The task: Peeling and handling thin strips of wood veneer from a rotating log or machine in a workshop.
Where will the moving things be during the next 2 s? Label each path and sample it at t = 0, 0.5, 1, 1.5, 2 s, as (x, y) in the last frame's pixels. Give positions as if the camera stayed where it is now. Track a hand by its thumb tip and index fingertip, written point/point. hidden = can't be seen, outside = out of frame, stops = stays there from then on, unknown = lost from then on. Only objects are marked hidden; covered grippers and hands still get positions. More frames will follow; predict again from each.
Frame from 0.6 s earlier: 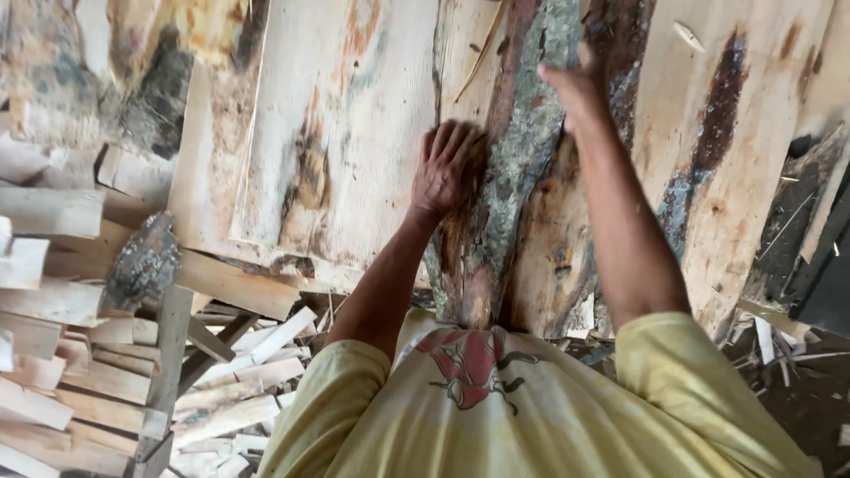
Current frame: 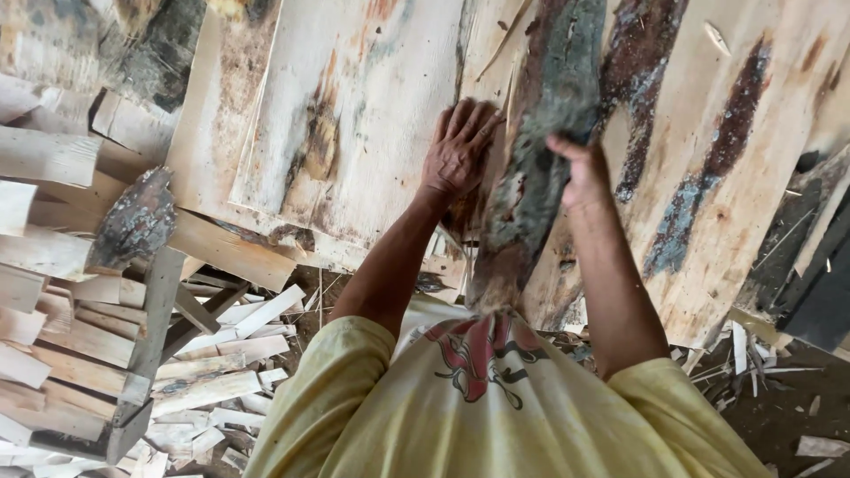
gray-green bark-covered veneer strip: (547, 133) (616, 87) (547, 113) (541, 126) (541, 126)
left hand: (488, 143)/(497, 110) (485, 134)/(487, 100) (488, 142)/(467, 91) (465, 207)/(437, 165) (453, 245)/(450, 219)
right hand: (553, 138)/(555, 136) (636, 106)/(636, 102) (530, 184)/(584, 147) (572, 263)/(606, 256) (631, 313)/(657, 334)

